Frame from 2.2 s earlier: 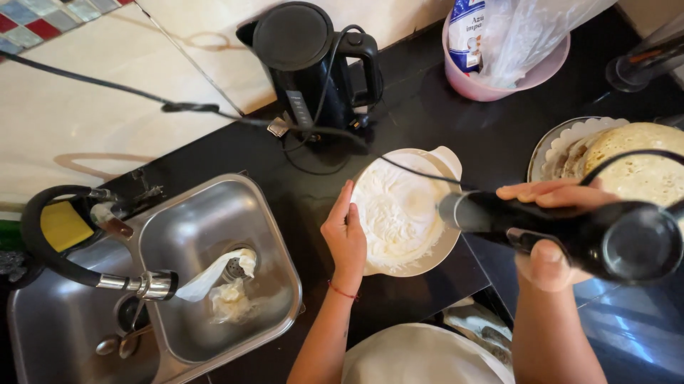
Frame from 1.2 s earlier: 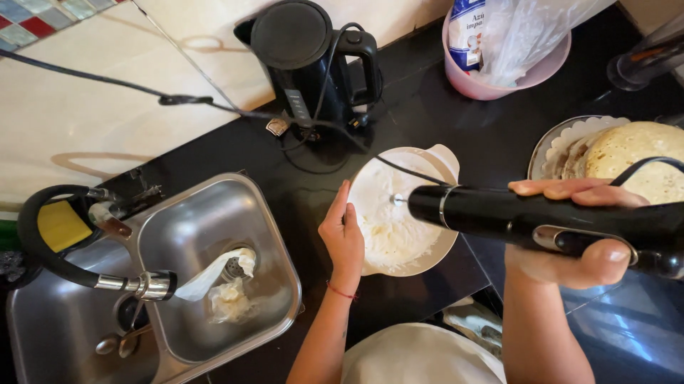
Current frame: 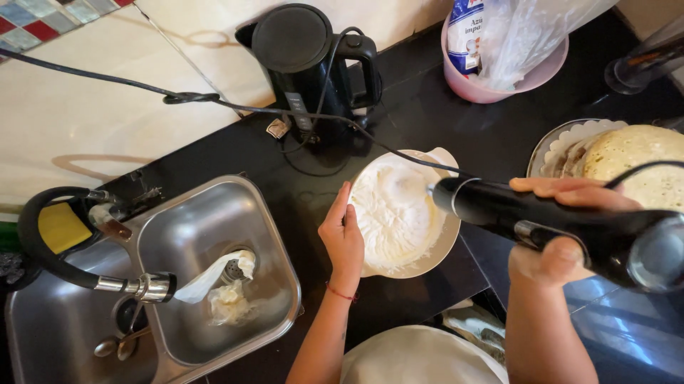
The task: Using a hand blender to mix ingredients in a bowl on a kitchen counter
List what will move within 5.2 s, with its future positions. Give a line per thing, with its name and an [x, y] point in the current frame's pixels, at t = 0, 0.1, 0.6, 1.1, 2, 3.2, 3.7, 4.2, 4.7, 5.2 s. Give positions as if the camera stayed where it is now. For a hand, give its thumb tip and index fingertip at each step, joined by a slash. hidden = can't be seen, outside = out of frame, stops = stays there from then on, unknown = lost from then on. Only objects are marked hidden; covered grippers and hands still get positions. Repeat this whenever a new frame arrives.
right hand: [563, 246]/[574, 193] [582, 250]/[577, 194] [571, 228]/[544, 193] [596, 239]/[581, 188] [590, 234]/[571, 191] [556, 228]/[534, 191] [591, 252]/[575, 192] [546, 227]/[552, 188] [556, 233]/[551, 196] [578, 236]/[567, 194]

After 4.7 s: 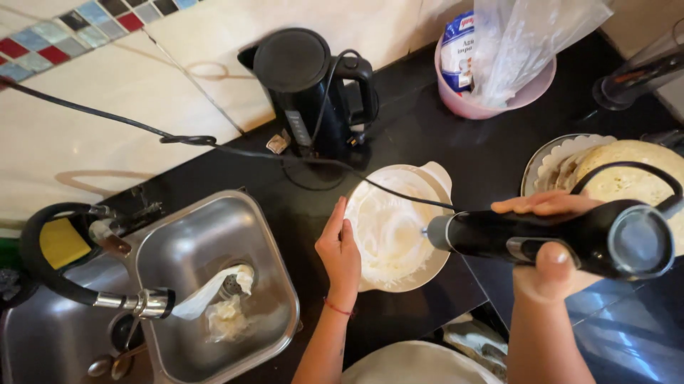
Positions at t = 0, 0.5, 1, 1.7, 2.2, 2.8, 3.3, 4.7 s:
black hand blender: [537, 235] [536, 236] [533, 238] [525, 231] [533, 225] [524, 234] [523, 227] [539, 232]
right hand: [548, 245]/[542, 210] [568, 248]/[557, 207] [564, 247]/[546, 209] [588, 249]/[551, 202] [533, 230]/[539, 190] [523, 245]/[516, 210] [563, 234]/[535, 199] [578, 239]/[556, 203]

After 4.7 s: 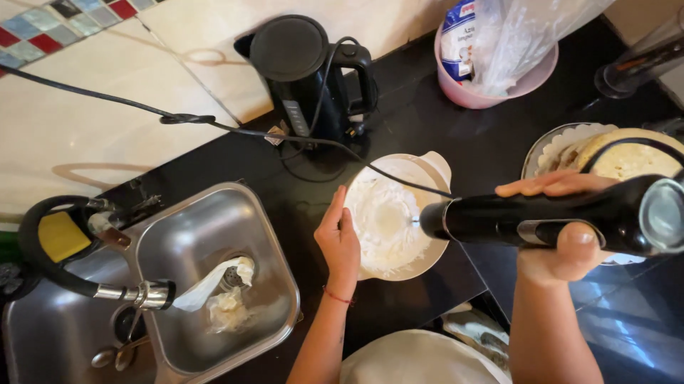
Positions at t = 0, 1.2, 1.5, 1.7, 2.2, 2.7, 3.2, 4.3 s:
black hand blender: [537, 220] [535, 215] [524, 216] [532, 215] [538, 217] [530, 219] [524, 220] [548, 229]
left hand: [344, 210]/[341, 188] [348, 208]/[345, 188] [344, 210]/[341, 188] [343, 208]/[340, 187] [343, 207]/[341, 184] [340, 206]/[337, 183] [343, 208]/[339, 187] [336, 218]/[330, 199]
right hand: [576, 225]/[554, 190] [557, 238]/[556, 187] [566, 223]/[536, 188] [532, 221]/[524, 190] [571, 239]/[559, 186] [589, 231]/[550, 190] [518, 233]/[525, 191] [603, 261]/[595, 201]

